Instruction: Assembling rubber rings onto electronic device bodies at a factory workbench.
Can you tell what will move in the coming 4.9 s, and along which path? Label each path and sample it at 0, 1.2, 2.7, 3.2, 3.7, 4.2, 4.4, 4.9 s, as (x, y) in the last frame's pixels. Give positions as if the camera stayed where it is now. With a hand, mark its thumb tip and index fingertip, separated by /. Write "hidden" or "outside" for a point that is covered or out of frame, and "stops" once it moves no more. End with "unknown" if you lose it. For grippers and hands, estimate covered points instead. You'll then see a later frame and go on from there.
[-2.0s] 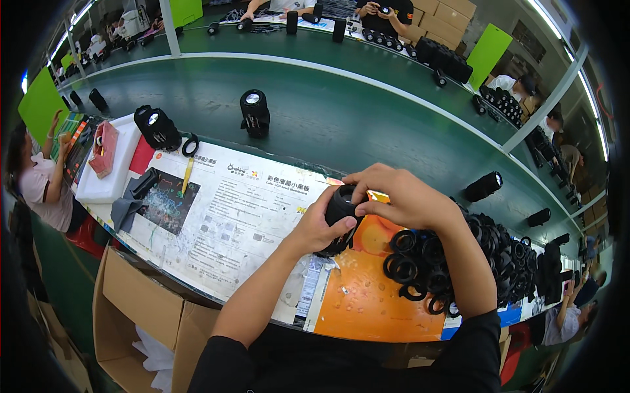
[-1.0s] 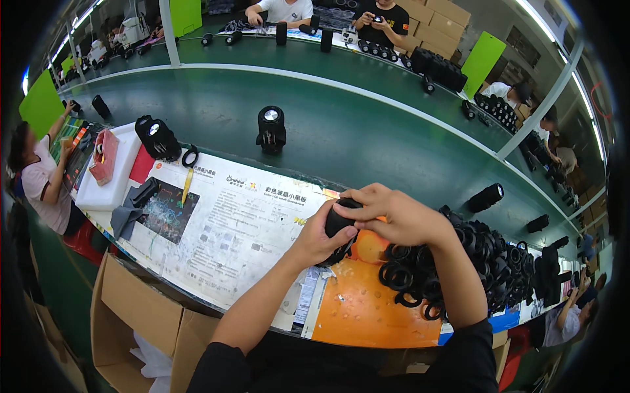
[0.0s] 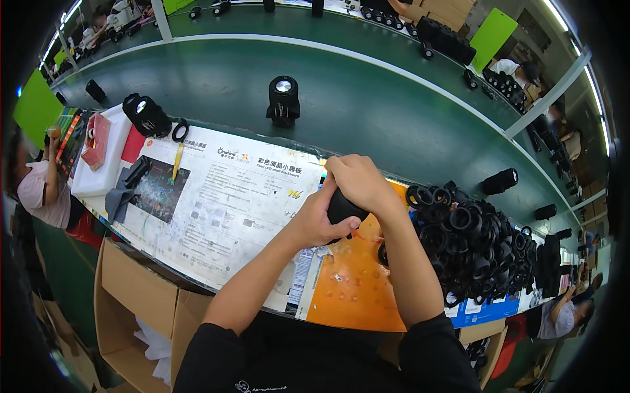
black cylindrical speaker: (345, 208) (314, 174) (334, 176) (322, 183) (311, 194) (313, 199) stops
left hand: (359, 222)/(344, 169) (274, 152)/(304, 140) (308, 157)/(316, 148) (313, 168)/(330, 160) (316, 176)/(315, 158) (318, 198)/(327, 171) (321, 196)/(328, 173) (323, 203)/(330, 173)
right hand: (330, 163)/(334, 175) (350, 175)/(328, 177) (330, 170)/(334, 132) (326, 223)/(344, 192) (311, 234)/(340, 197) (309, 241)/(333, 208) stops

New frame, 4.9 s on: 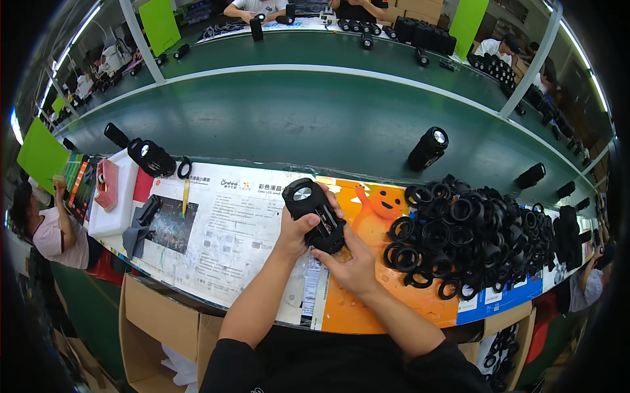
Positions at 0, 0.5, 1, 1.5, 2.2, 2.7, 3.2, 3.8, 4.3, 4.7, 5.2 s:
black cylindrical speaker: (315, 216) (316, 215) (313, 215) (318, 216) (330, 222) (334, 222) (335, 222) (330, 225) (332, 224) (331, 224) (344, 227)
black rubber ring: hidden hidden hidden (416, 194) (361, 201) (336, 195) (335, 195) (333, 199) (335, 197) (334, 196) hidden
left hand: (318, 216)/(324, 188) (313, 210)/(325, 186) (314, 202)/(322, 188) (314, 202)/(328, 181) (344, 218)/(341, 191) (348, 223)/(342, 189) (349, 225)/(342, 191) (350, 226)/(342, 189) (348, 221)/(342, 188) (347, 214)/(342, 189) (357, 233)/(345, 193)
right hand: (315, 252)/(337, 220) (313, 252)/(340, 218) (366, 215)/(371, 212) (410, 188)/(423, 184) (366, 208)/(366, 202) (351, 195)/(347, 193) (351, 204)/(348, 196) (351, 212)/(348, 203) (355, 210)/(323, 196) (351, 204)/(324, 194) (312, 172)/(318, 199)

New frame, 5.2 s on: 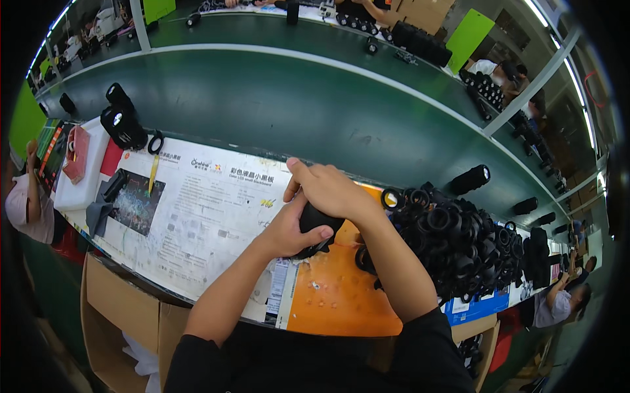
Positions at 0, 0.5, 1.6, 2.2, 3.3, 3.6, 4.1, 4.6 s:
black cylindrical speaker: (319, 224) (320, 224) (323, 226) (295, 201) (315, 206) (315, 192) (322, 198) (361, 123)
left hand: (333, 232)/(322, 188) (338, 236)/(329, 190) (342, 240)/(338, 192) (266, 164)/(301, 181) (314, 212)/(320, 183) (308, 203)/(304, 176) (308, 214)/(304, 160) (220, 108)/(207, 91)
right hand: (292, 162)/(294, 191) (306, 184)/(310, 187) (348, 155)/(324, 169) (301, 224)/(314, 193) (334, 209)/(304, 212) (345, 203)/(319, 197) (350, 199)/(344, 185) (349, 119)/(367, 96)

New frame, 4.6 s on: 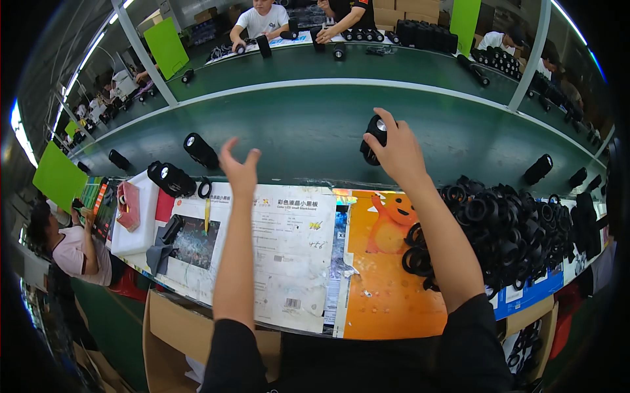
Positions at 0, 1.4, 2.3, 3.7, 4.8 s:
black cylindrical speaker: (375, 140) (451, 160) stops
black cylindrical speaker: (201, 150) (343, 223) (333, 226) (341, 227) (344, 225)
black rubber ring: hidden (415, 235) (415, 235) hidden (386, 234)
left hand: (253, 151)/(238, 138) (332, 215)/(333, 191) (317, 233)/(332, 198) (341, 222)/(344, 202) (339, 218)/(345, 193)
right hand: (369, 136)/(379, 110) (353, 249)/(357, 219) (348, 260)/(356, 223) (394, 231)/(396, 216) (397, 237)/(391, 227)

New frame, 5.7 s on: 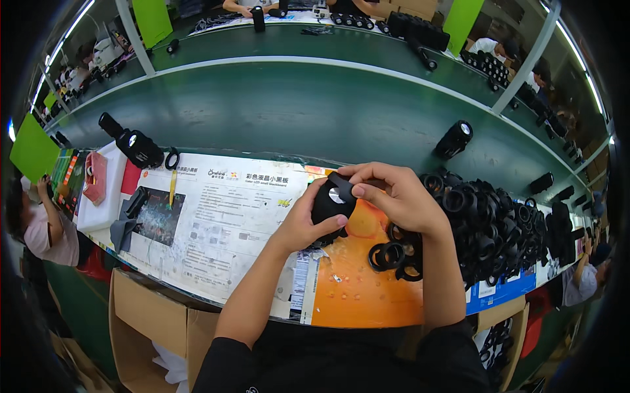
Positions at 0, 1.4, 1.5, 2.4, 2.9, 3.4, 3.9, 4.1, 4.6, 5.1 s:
black cylindrical speaker: (331, 208) (330, 211) (329, 211) (333, 215) (331, 215) (333, 216) (336, 213) (337, 210) (333, 223) (329, 223)
black rubber ring: (341, 187) (338, 193) (338, 194) (339, 206) (339, 209) (341, 207) (345, 204) hidden hidden hidden
left hand: (345, 219)/(336, 182) (349, 222)/(342, 181) (348, 223)/(342, 181) (350, 227)/(337, 184) (351, 230)/(340, 189) (350, 227)/(341, 186) (355, 224)/(344, 185) (357, 221)/(345, 183) (354, 224)/(350, 197) (348, 226)/(350, 209)
right hand: (358, 189)/(353, 183) (360, 208)/(352, 201) (360, 209)/(346, 200) (305, 168)/(310, 199) (318, 183)/(321, 191) (319, 176)/(321, 188) (322, 178)/(319, 189) (323, 174)/(322, 186) (305, 179)/(318, 190) (301, 184)/(313, 191)

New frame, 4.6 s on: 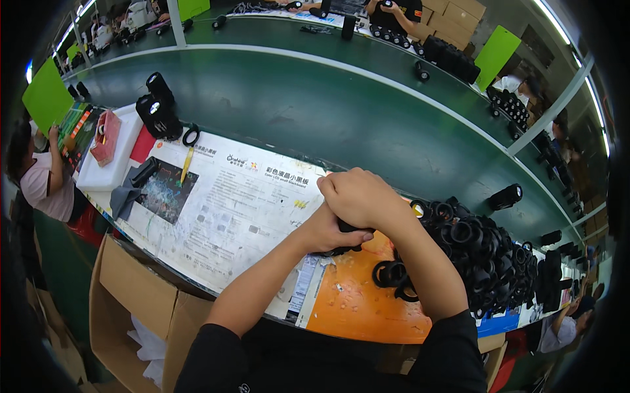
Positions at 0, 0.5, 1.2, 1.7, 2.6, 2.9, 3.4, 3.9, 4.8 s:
black cylindrical speaker: (346, 231) (343, 230) (348, 223) (348, 221) (327, 206) (328, 210) (330, 211) (311, 203) (317, 201)
black rubber ring: hidden hidden (356, 213) (356, 212) (323, 175) (328, 180) hidden hidden hidden
left hand: (368, 236)/(367, 209) (360, 237)/(365, 221) (361, 230)/(355, 190) (364, 234)/(358, 194) (313, 179)/(328, 171) (321, 198)/(332, 177) (316, 178)/(324, 176) (282, 162)/(306, 165) (294, 192)/(301, 161)
right hand: (328, 183)/(337, 196) (323, 188)/(332, 196) (332, 181)/(338, 193) (336, 179)/(333, 189) (310, 239)/(348, 199) (308, 245)/(340, 206) (319, 236)/(327, 210) (309, 234)/(326, 195) (316, 235)/(359, 196)

